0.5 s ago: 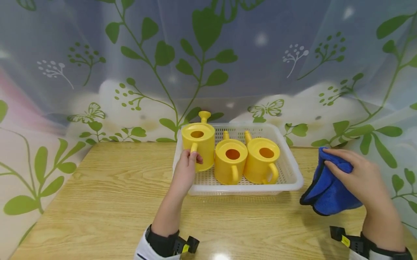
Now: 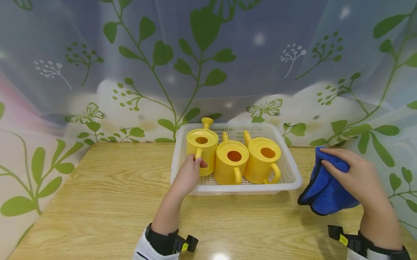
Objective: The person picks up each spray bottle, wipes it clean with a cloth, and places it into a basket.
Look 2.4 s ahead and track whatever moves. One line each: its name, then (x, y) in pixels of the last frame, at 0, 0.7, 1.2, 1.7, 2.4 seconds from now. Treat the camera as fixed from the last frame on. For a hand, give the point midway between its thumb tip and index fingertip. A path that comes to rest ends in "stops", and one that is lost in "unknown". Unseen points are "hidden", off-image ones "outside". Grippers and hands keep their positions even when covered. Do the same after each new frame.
left hand: (202, 158) (201, 167) (201, 171) (199, 168) unknown

